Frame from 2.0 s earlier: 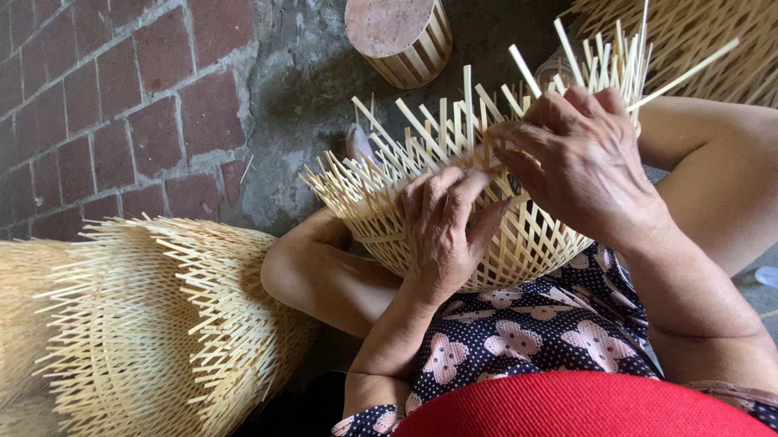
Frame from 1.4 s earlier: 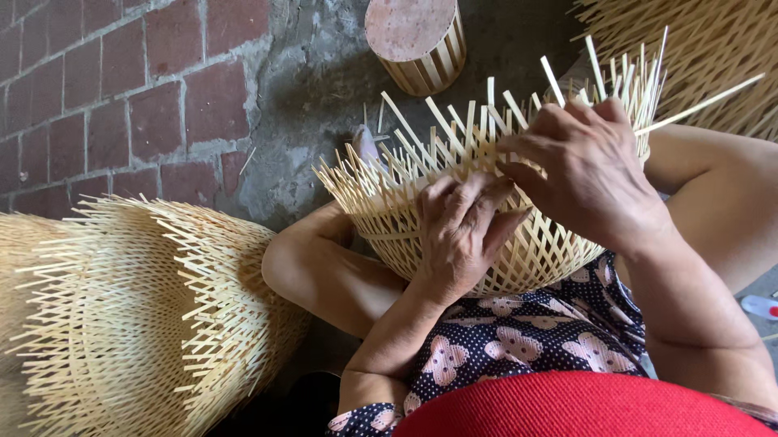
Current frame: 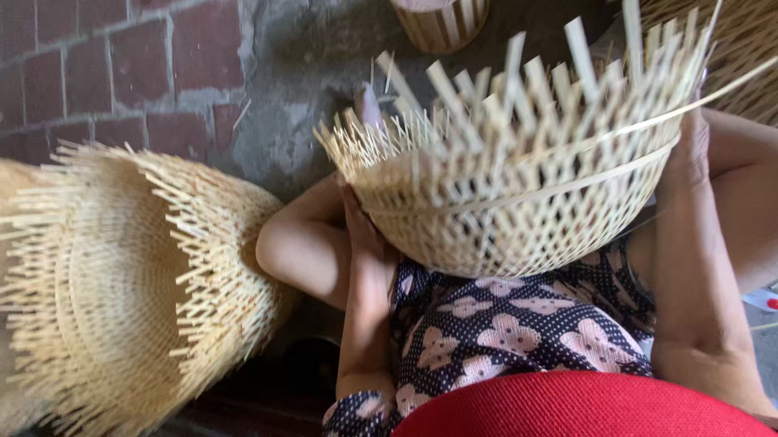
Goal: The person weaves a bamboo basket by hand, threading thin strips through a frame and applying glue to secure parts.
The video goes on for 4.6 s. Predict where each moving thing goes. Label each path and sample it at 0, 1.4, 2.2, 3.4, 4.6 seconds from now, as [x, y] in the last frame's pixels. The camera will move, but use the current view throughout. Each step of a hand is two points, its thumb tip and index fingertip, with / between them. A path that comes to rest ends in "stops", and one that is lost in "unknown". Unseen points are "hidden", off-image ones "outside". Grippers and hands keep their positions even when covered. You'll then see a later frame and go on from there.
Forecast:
open-lattice bamboo basket: [511, 170] [519, 185] [517, 181] [526, 180] [520, 181]
long thin bamboo strip: [669, 117] [690, 169] [651, 136] [719, 221] [704, 182]
left hand: [375, 182]/[370, 173] [528, 219]/[508, 182] [529, 219]/[527, 180] [534, 215]/[524, 180] [532, 215]/[533, 177]
right hand: [700, 78]/[662, 57] [557, 163]/[566, 142] [616, 162]/[619, 155] [597, 154]/[606, 145] [575, 167]/[604, 144]

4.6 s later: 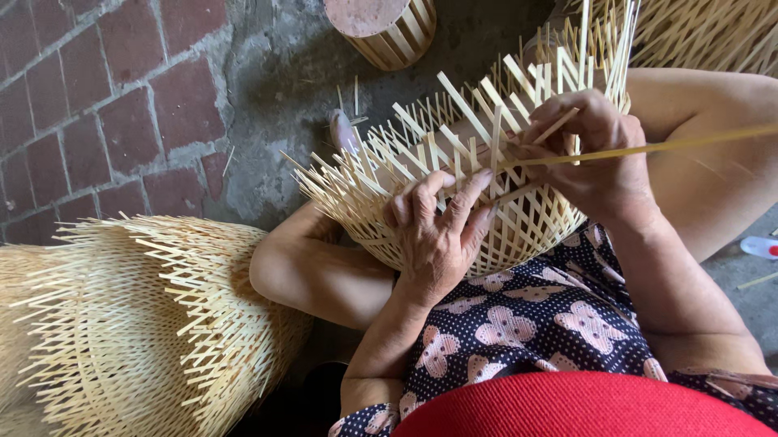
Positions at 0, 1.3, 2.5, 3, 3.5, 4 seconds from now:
open-lattice bamboo basket: [472, 176] [487, 171] [488, 177] [485, 179] [473, 183] [469, 187]
long thin bamboo strip: [638, 149] [623, 84] [643, 87] [618, 106] [630, 90] [614, 95]
right hand: [518, 155]/[541, 128] [606, 118]/[607, 105] [557, 136]/[582, 115] [575, 138]/[603, 106] [514, 164]/[508, 146] [503, 164]/[518, 149]

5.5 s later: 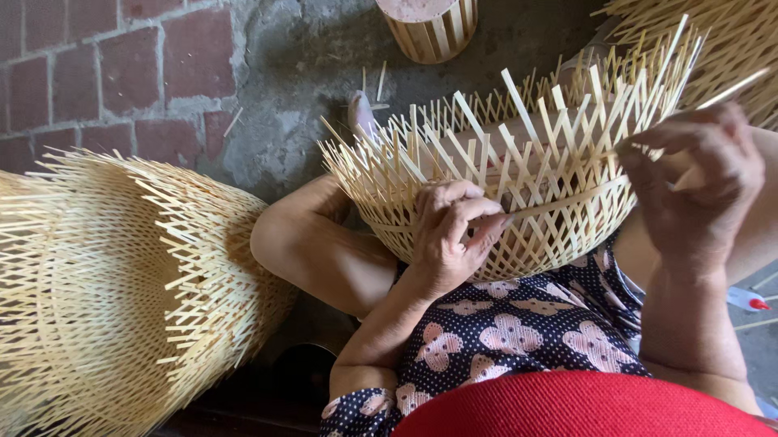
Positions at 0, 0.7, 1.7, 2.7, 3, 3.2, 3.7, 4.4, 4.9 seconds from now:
open-lattice bamboo basket: [501, 182] [499, 183] [493, 181] [510, 175] [502, 165] [510, 166] [521, 162] [518, 179] [509, 178]
long thin bamboo strip: [650, 131] [634, 141] [641, 127] [676, 134] [652, 95] [627, 79] [627, 84] [653, 125] [645, 120]
left hand: [509, 209]/[493, 203] [519, 224]/[507, 198] [358, 192]/[346, 181] [368, 173]/[361, 162] [365, 164]/[360, 153] [365, 157]/[363, 147] [441, 183]/[400, 154] [498, 179]/[476, 140] [495, 174]/[475, 140]
right hand: [605, 148]/[628, 146] [495, 171]/[506, 152] [663, 65]/[626, 67] [707, 73]/[654, 70] [690, 68]/[641, 78] [707, 65]/[654, 82] [727, 79]/[694, 70] [507, 129]/[525, 102] [515, 119]/[539, 122]

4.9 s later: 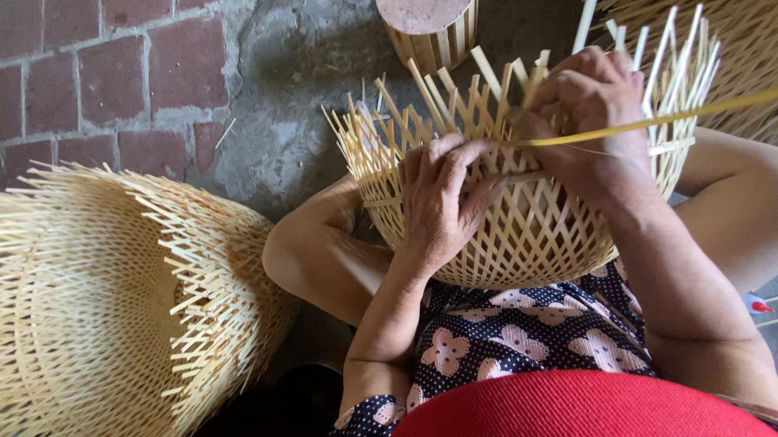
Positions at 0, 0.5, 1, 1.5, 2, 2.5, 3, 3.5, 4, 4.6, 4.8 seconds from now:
open-lattice bamboo basket: [517, 180] [512, 180] [521, 180] [513, 182] [512, 185] [520, 183] [519, 185] [517, 181] [512, 179] [524, 181] [536, 178]
long thin bamboo strip: [644, 123] [638, 111] [667, 120] [650, 147] [647, 111] [682, 111] [675, 121] [668, 127] [661, 121] [636, 117] [678, 103]
left hand: [504, 175]/[486, 141] [502, 177]/[500, 142] [507, 181]/[500, 146] [504, 181]/[499, 145] [501, 183]/[499, 146] [503, 181]/[503, 148] [502, 181]/[499, 147] [500, 181]/[499, 147] [500, 180]/[497, 145] [501, 182]/[498, 145] [508, 180]/[504, 144]
right hand: [520, 123]/[543, 126] [578, 153]/[588, 147] [540, 135]/[552, 117] [536, 117]/[555, 121] [569, 175]/[567, 159] [594, 128]/[593, 125] [572, 103]/[584, 101] [555, 108]/[583, 103] [600, 164]/[610, 152] [600, 130]/[612, 125] [657, 163]/[684, 137]

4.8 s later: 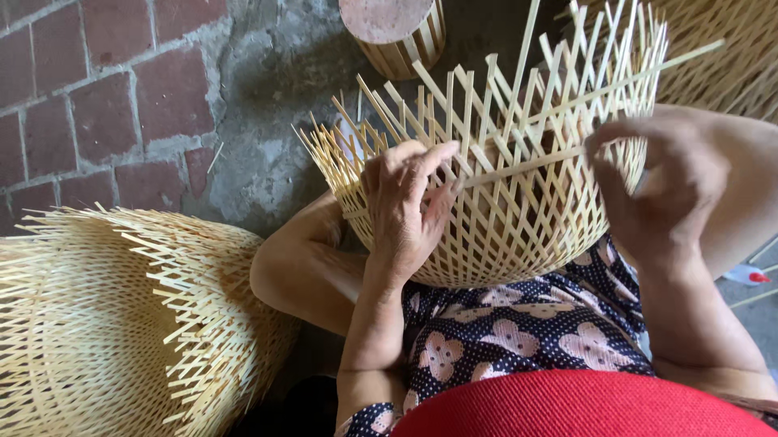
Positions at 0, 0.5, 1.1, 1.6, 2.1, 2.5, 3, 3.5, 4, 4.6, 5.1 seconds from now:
open-lattice bamboo basket: [489, 177] [497, 175] [504, 171] [501, 174] [504, 175] [502, 172] [504, 171] [494, 176] [504, 173] [519, 175] [522, 179]
long thin bamboo strip: [608, 89] [613, 80] [616, 72] [623, 86] [648, 83] [651, 74] [640, 110] [636, 139] [610, 83] [586, 114] [566, 125]
left hand: [465, 182]/[452, 149] [480, 156]/[494, 143] [482, 148]/[499, 135] [513, 182]/[474, 124] [512, 174]/[502, 124] [511, 175]/[513, 124] [512, 177]/[512, 124] [513, 181]/[512, 126] [514, 176]/[515, 126] [516, 184]/[505, 131] [509, 158]/[531, 136]
right hand: [596, 150]/[613, 122] [538, 207]/[554, 145] [556, 198]/[566, 151] [581, 93]/[576, 112] [583, 103]/[584, 106] [542, 100]/[559, 72] [571, 100]/[576, 96] [563, 123]/[573, 125] [579, 84]/[593, 59] [568, 118]/[575, 117] [563, 125]/[567, 121]

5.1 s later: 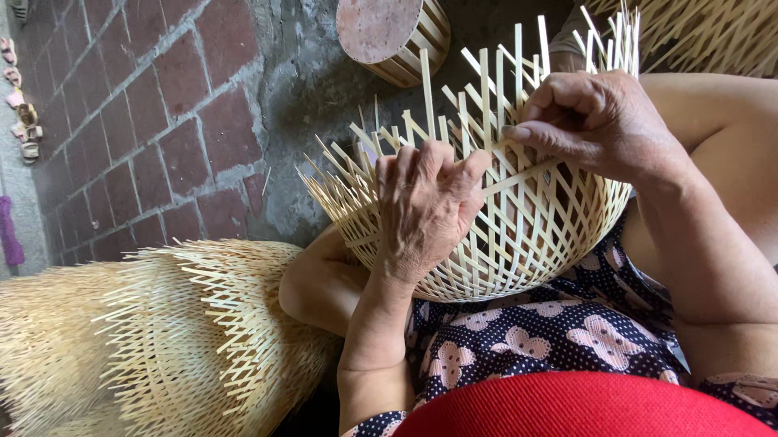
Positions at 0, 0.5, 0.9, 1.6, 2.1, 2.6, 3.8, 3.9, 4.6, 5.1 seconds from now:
open-lattice bamboo basket: [484, 194] [488, 194] [486, 193] [475, 191] [475, 194] [474, 197] [465, 195] [463, 199] [457, 197] [454, 194]
long thin bamboo strip: [523, 136] [519, 139] [519, 142] [584, 111] [572, 120] [545, 125] [510, 132] [506, 134] [538, 119] [524, 122]
left hand: [474, 173]/[482, 153] [473, 176]/[485, 161] [494, 192]/[461, 148] [492, 188]/[488, 150] [493, 185]/[487, 150] [490, 184]/[486, 150] [494, 187]/[475, 156] [495, 187]/[475, 154] [498, 196]/[481, 169] [500, 189]/[481, 174]
right hand: [518, 137]/[526, 132] [517, 138]/[523, 132] [523, 143]/[534, 140] [509, 130]/[517, 103] [522, 122]/[525, 118] [543, 119]/[563, 107] [499, 127]/[505, 120] [493, 129]/[497, 110] [468, 136]/[482, 105] [458, 134]/[454, 114]

